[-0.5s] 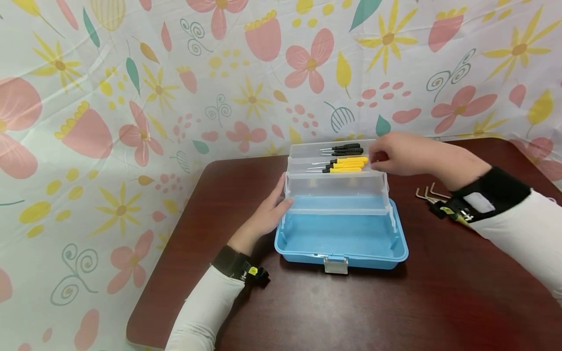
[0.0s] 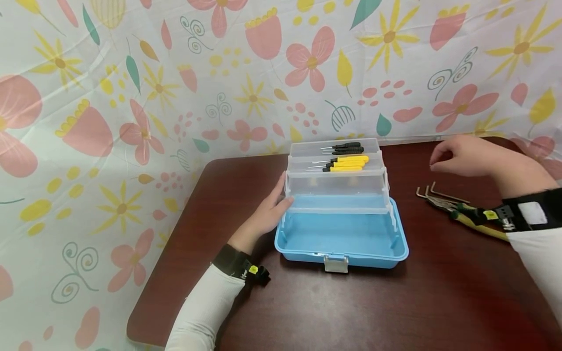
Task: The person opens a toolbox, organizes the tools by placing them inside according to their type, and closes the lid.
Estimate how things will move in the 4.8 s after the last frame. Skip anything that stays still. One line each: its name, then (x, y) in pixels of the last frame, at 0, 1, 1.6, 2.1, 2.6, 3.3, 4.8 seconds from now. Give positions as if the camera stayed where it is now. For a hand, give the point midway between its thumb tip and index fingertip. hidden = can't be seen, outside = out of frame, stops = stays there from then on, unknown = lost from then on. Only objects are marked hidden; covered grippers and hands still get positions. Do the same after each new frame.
large brass hex key: (446, 195) (442, 193) (441, 191) (442, 191) (442, 191) (443, 188) (434, 160)
right hand: (438, 168) (446, 188) (449, 193) (449, 196) (451, 198) (450, 191) (436, 169)

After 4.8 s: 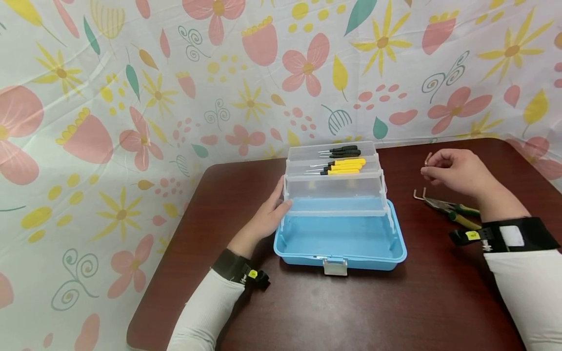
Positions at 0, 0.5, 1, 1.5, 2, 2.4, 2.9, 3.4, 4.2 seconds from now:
large brass hex key: (429, 162) (421, 159) (408, 161) (390, 171) (376, 186) (366, 196) (357, 206) (355, 206) (346, 193)
right hand: (432, 170) (427, 164) (416, 168) (401, 177) (389, 188) (379, 203) (370, 214) (366, 215) (356, 201)

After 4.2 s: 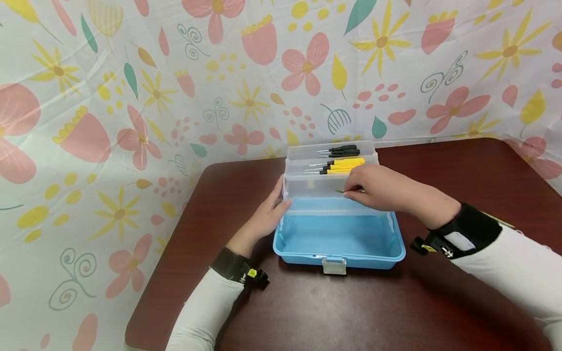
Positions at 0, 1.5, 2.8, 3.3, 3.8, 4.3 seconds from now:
large brass hex key: (345, 192) hidden hidden hidden hidden (334, 194)
right hand: (355, 200) (335, 191) (328, 195) (328, 194) (331, 189) (368, 176)

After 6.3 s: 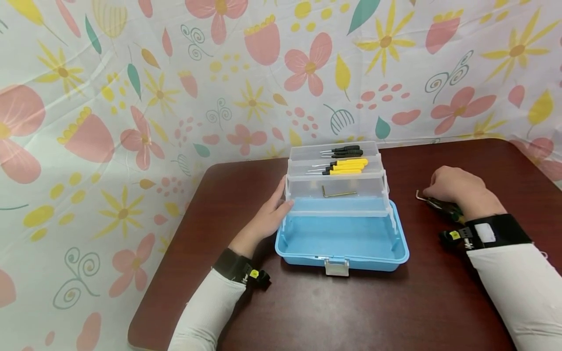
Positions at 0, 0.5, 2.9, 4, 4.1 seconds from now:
medium brass hex key: (434, 197) (434, 197) hidden (434, 187) (433, 185)

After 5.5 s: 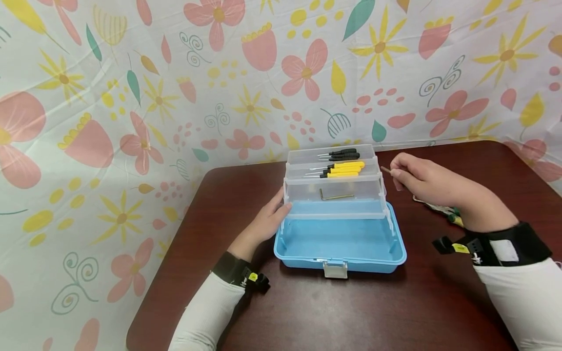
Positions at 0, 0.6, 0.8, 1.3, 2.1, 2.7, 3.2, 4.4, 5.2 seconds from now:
medium brass hex key: (389, 172) (375, 185) (373, 187) (367, 194) (355, 201) (344, 198) (332, 194) hidden hidden
right hand: (402, 176) (385, 188) (383, 191) (380, 199) (369, 207) (357, 205) (345, 202) (322, 204) (321, 199)

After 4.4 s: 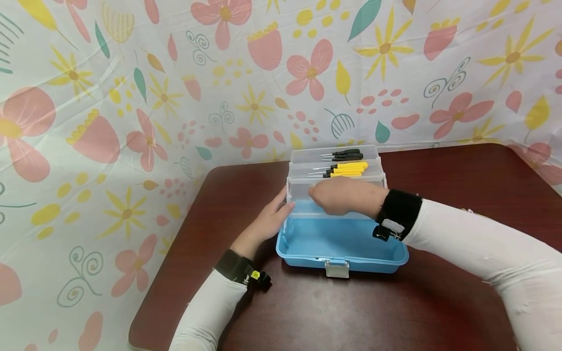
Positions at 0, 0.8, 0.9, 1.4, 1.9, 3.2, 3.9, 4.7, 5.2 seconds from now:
right hand: (325, 204) (324, 199) (326, 198) (332, 197) (335, 197) (371, 191) (429, 186) (434, 203) (430, 200)

